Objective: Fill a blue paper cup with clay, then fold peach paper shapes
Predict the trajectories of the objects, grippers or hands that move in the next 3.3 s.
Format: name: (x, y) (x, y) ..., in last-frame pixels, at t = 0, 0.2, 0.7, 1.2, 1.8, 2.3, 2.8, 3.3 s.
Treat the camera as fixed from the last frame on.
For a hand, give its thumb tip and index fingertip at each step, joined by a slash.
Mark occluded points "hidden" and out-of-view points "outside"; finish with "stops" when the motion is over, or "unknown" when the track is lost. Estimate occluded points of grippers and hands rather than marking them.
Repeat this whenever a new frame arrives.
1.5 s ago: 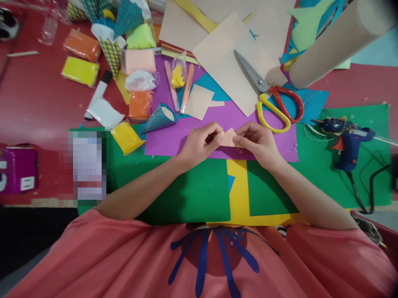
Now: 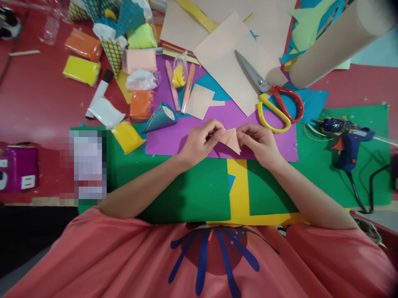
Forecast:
folded peach paper triangle: (231, 140) (231, 140) (231, 139) (231, 140) (230, 139) (232, 140) (233, 140) (236, 134)
left hand: (228, 129)/(220, 137) (228, 130)/(220, 137) (228, 130)/(219, 137) (229, 130)/(219, 138) (226, 130)/(219, 137) (227, 134)/(218, 141) (227, 135)/(218, 143) (220, 133)/(226, 126)
right hand: (235, 132)/(237, 139) (236, 132)/(238, 139) (234, 131)/(237, 139) (234, 132)/(237, 138) (229, 141)/(234, 142) (229, 140)/(233, 143) (228, 141)/(234, 145) (236, 133)/(237, 137)

